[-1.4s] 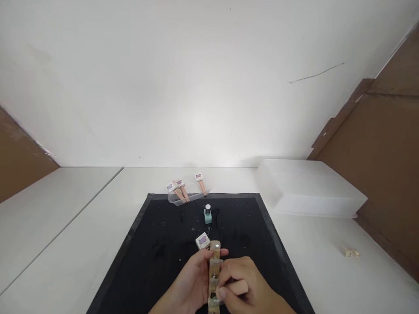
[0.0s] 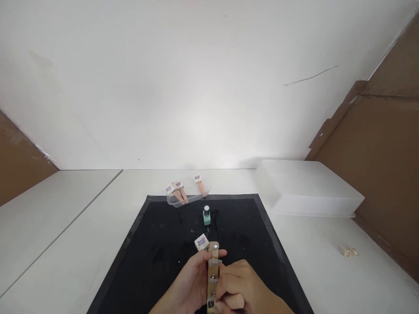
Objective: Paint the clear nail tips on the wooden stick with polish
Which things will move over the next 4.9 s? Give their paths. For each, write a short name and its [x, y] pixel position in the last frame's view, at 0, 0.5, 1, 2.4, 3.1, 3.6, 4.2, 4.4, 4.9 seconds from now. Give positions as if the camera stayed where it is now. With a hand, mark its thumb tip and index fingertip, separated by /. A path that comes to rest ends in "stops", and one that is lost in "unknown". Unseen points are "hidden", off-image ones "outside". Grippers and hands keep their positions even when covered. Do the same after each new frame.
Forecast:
nail polish brush with peach cap: [233, 302] [240, 294] [236, 302] [238, 289] [239, 283] [239, 281] [238, 283] stops
right hand: [218, 299]/[226, 313] [229, 291]/[238, 301] [219, 304]/outside [225, 290]/[234, 298] [222, 286]/[228, 303] [221, 283]/[230, 302] [217, 288]/[225, 302] stops

